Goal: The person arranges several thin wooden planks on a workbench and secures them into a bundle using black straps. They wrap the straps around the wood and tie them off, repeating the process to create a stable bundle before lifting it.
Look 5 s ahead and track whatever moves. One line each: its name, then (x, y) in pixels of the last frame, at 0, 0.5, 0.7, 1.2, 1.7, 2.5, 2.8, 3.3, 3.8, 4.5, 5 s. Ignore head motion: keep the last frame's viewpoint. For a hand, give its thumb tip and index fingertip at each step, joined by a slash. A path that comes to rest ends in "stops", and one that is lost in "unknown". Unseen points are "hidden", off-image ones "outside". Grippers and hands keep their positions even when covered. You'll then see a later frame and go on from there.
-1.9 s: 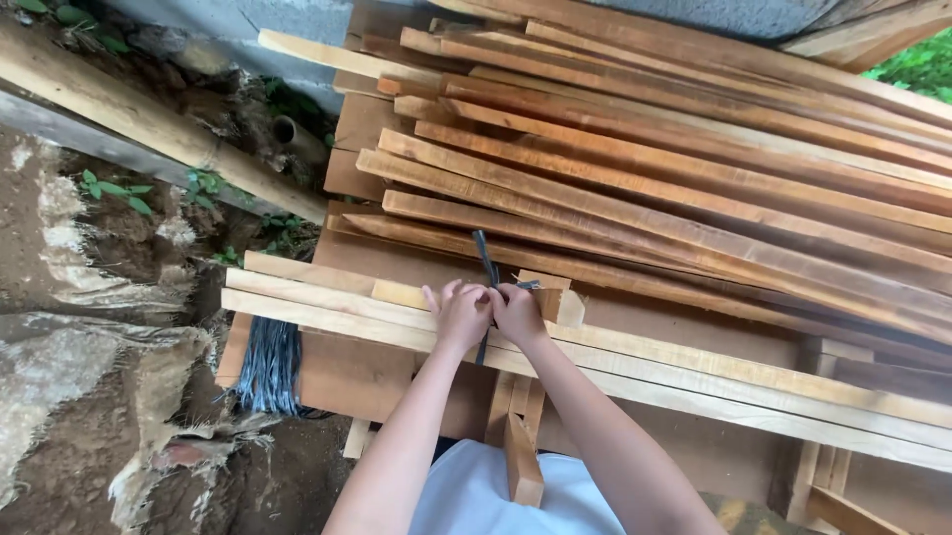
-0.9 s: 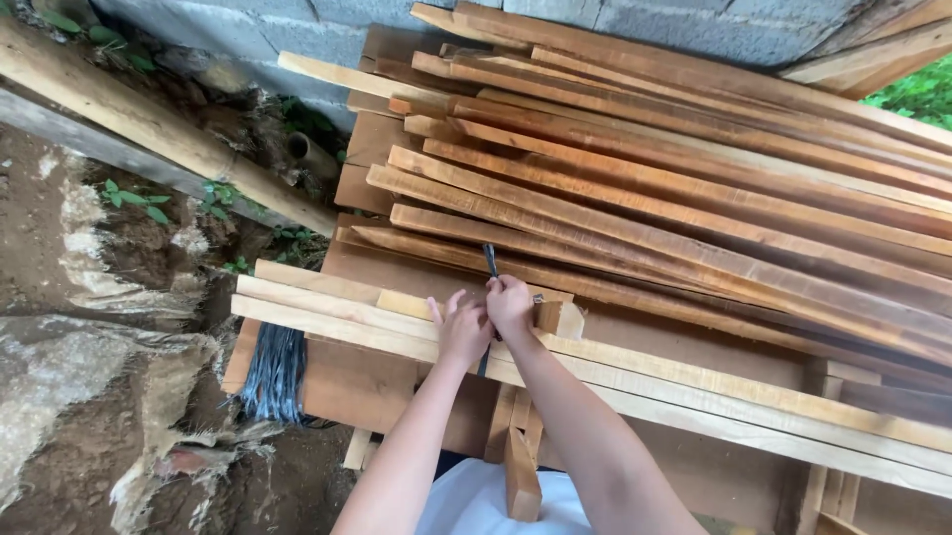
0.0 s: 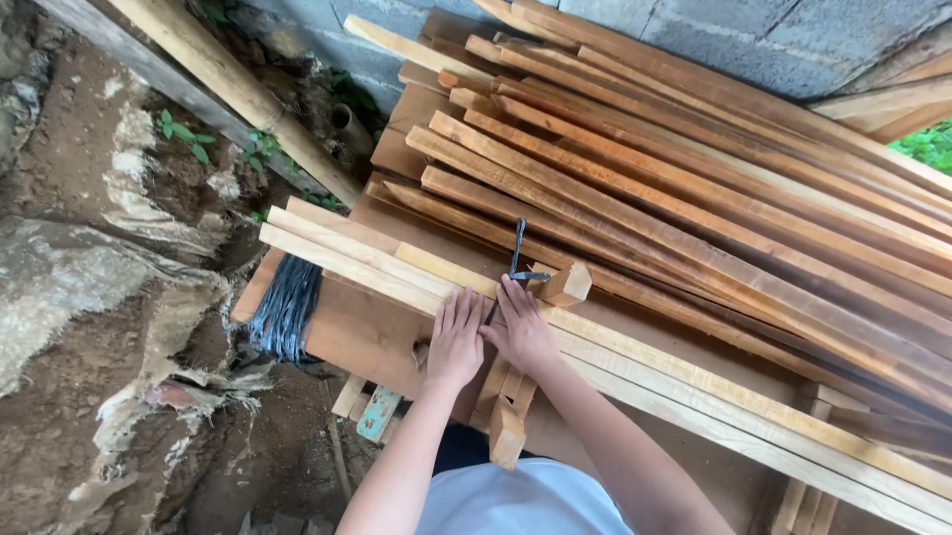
bundle of light wooden planks: (647, 373) (647, 373) (647, 373) (647, 373) (647, 373) (647, 373) (647, 373) (647, 373) (664, 387) (663, 399) (682, 407)
black plastic strap: hidden hidden hidden hidden (328, 311) (340, 308) (351, 296) (461, 326) (688, 375) (735, 409) (803, 438)
left hand: (479, 334)/(482, 296) (469, 338)/(465, 306) (448, 341)/(449, 312) (334, 330)/(341, 321) (311, 313)/(322, 308) (318, 311)/(324, 303) (323, 308)/(325, 303) (435, 324)/(437, 321) (648, 406)/(642, 371) (653, 436)/(692, 374) (662, 439)/(703, 379)
right hand: (480, 330)/(498, 286) (488, 300)/(497, 281) (458, 272)/(466, 253) (331, 288)/(346, 283) (329, 301)/(340, 305) (345, 303)/(353, 305) (349, 301)/(344, 307) (460, 319)/(454, 324) (683, 385)/(670, 383) (741, 429)/(748, 405) (796, 442)/(779, 428)

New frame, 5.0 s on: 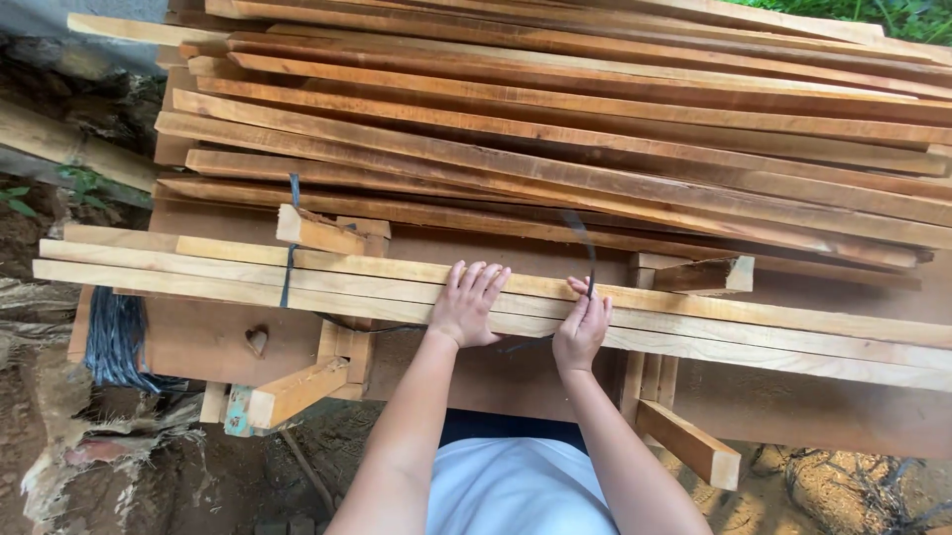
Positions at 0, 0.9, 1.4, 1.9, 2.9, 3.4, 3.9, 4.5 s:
black plastic strap: (589, 288) (537, 403) (540, 408) (546, 352) (544, 344) (558, 293) (548, 290) (564, 270)
left hand: (500, 337)/(508, 269) (514, 269)/(499, 274) (541, 278)/(530, 283) (553, 275)/(557, 271) (551, 296)/(554, 287) (545, 282)/(547, 290) (548, 261)/(556, 271) (558, 256)/(562, 251)
right hand: (584, 295)/(568, 288) (531, 347)/(524, 348) (521, 346)/(519, 354) (541, 345)/(539, 359) (543, 340)/(533, 365) (574, 247)/(567, 265) (580, 275)/(568, 274) (575, 319)/(574, 315)

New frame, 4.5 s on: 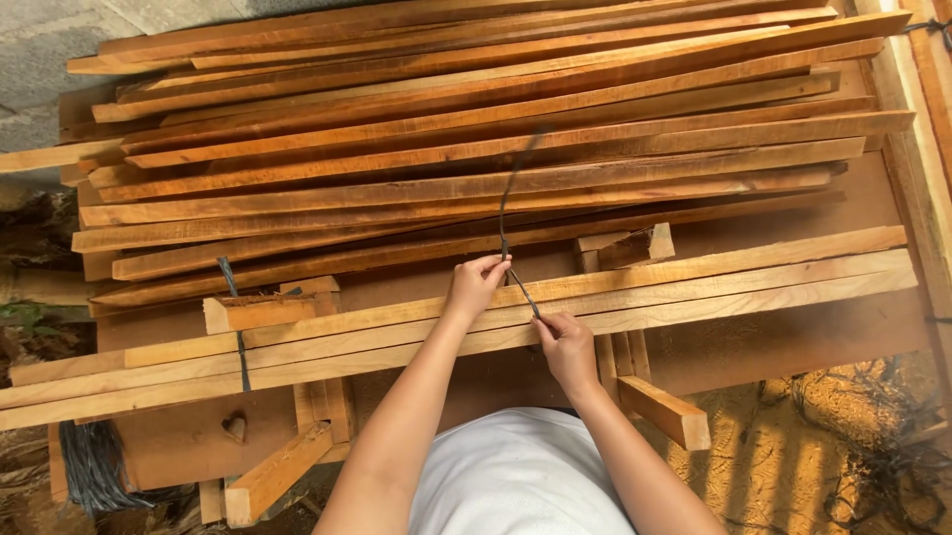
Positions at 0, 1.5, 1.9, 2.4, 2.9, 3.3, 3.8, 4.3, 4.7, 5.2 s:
black plastic strap: (515, 278) (517, 266) (516, 265) (519, 275) (512, 270) (516, 266) (526, 262) (519, 271) (527, 263) (531, 255)
left hand: (505, 266)/(508, 259) (518, 265)/(519, 263) (515, 269)/(518, 265) (523, 269)/(520, 272) (511, 267)/(514, 272) (517, 252)/(520, 260) (530, 248)/(532, 257) (526, 262)/(525, 269) (528, 250)/(530, 260) (533, 243)/(535, 250)
right hand: (536, 324)/(535, 320) (526, 261)/(522, 266) (528, 284)/(520, 260) (532, 286)/(528, 282) (521, 284)/(513, 266) (523, 271)/(519, 267) (532, 263)/(526, 263) (522, 276)/(521, 273) (535, 260)/(529, 259) (542, 258)/(536, 259)

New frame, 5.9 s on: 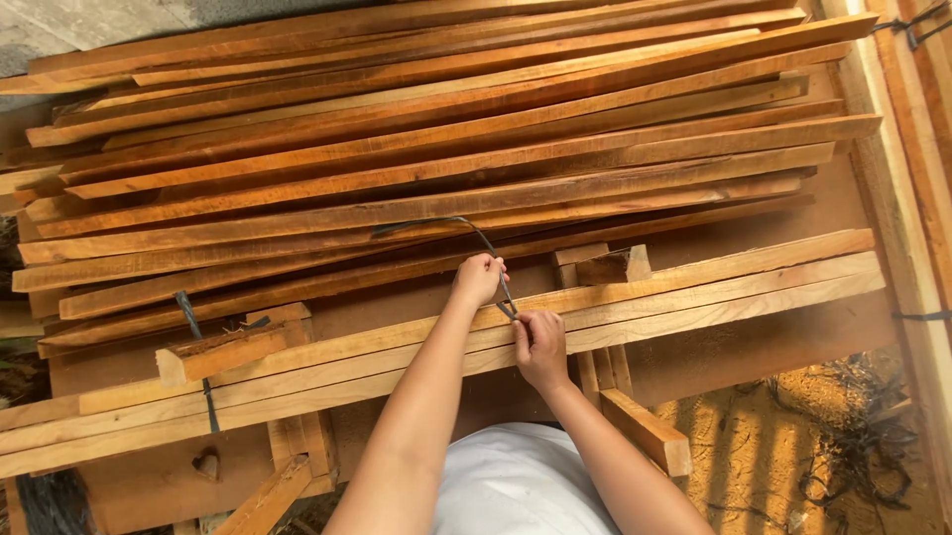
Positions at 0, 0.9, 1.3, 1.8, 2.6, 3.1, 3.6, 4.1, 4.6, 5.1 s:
black plastic strap: (506, 297) (513, 290) (516, 293) (514, 288) (517, 294) (520, 285) (519, 291) (519, 278) stops
left hand: (502, 262)/(507, 273) (510, 275)/(517, 281) (506, 267)/(514, 273) (510, 268)/(519, 271) (522, 290)/(519, 289) (520, 279)/(522, 282) (515, 274)/(521, 280) (515, 265)/(514, 265) (504, 291)/(506, 287) (513, 284)/(515, 281)
right hand: (513, 322)/(513, 321) (523, 309)/(517, 318) (512, 318)/(511, 320) (516, 305)/(512, 308) (518, 307)/(517, 305) (530, 279)/(524, 285) (527, 308)/(522, 314) (519, 280)/(519, 287) (523, 277)/(521, 282) (524, 288)/(519, 278)

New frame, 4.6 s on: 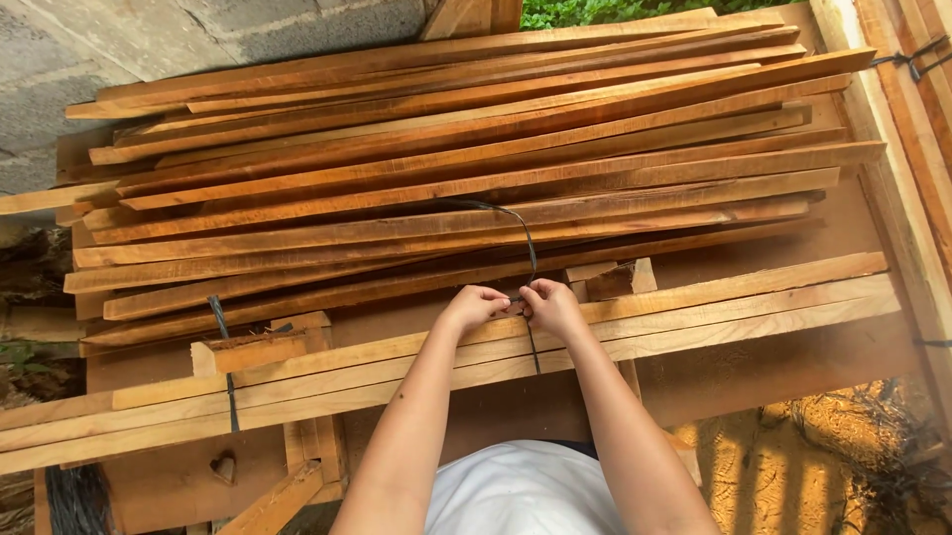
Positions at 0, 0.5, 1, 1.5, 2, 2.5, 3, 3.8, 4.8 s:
bundle of light wooden planks: (457, 358) (457, 358) (457, 358) (457, 358) (457, 358) (457, 358) (457, 358) (457, 358) (444, 380)
black plastic strap: (231, 386) (231, 386) (231, 386) (231, 386) (231, 386) (231, 386) (231, 386) (231, 386) (207, 406)
black plastic strap: (524, 297) (525, 298) (522, 300) (525, 318) (525, 311) (524, 313) (524, 304) (529, 323) (558, 323)
left hand: (507, 306)/(510, 303) (516, 299)/(518, 297) (511, 297)/(515, 295) (501, 297)/(501, 296) (513, 278)/(513, 283) (520, 276)/(520, 280) (523, 294)/(519, 298) (505, 311)/(504, 308) (428, 380)/(402, 349)
right hand: (525, 291)/(523, 296) (526, 302)/(521, 293) (522, 306)/(517, 283) (541, 345)/(535, 340) (525, 333)/(538, 342) (530, 334)/(533, 339) (524, 295)/(525, 298) (528, 237)/(530, 244) (456, 379)/(491, 339)

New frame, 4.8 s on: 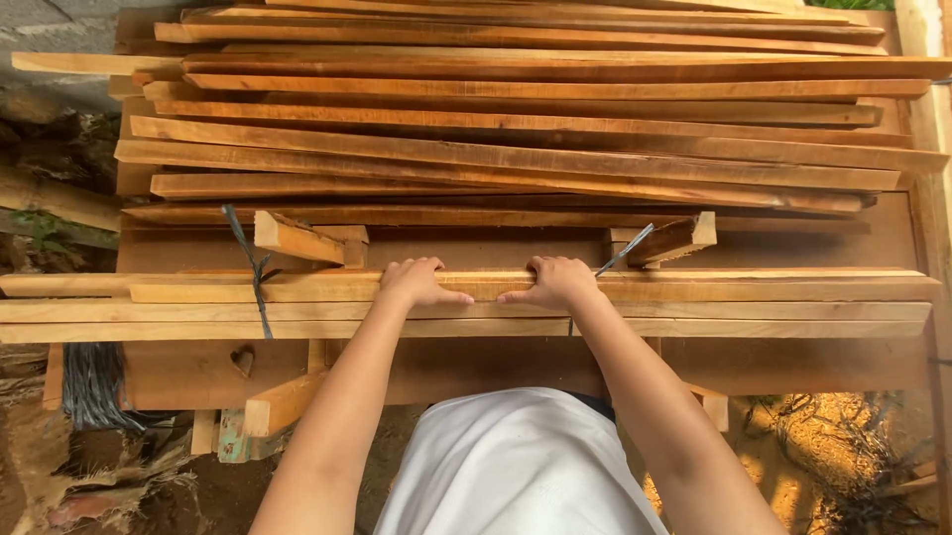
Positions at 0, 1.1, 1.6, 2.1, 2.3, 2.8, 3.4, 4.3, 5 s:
bundle of light wooden planks: (483, 303) (489, 325) (482, 329) (476, 333) (475, 332) (483, 325) stops
black plastic strap: (256, 278) (249, 355) (248, 361) (237, 363) (239, 360) (242, 353) (248, 359) (242, 361) (240, 350)
black plastic strap: (602, 269) (619, 325) (621, 325) (621, 335) (623, 338) (620, 319) (616, 297) stops
left hand: (468, 300)/(442, 272) (467, 346)/(443, 300) (436, 349)/(435, 298) (440, 355)/(432, 308) (440, 355)/(432, 311) (437, 351)/(434, 305) stops
right hand: (499, 300)/(533, 275) (518, 351)/(535, 301) (519, 356)/(538, 309) (514, 358)/(534, 311) (516, 359)/(533, 312) (541, 361)/(545, 296) (551, 354)/(553, 303) (546, 351)/(555, 304) (526, 352)/(545, 305)

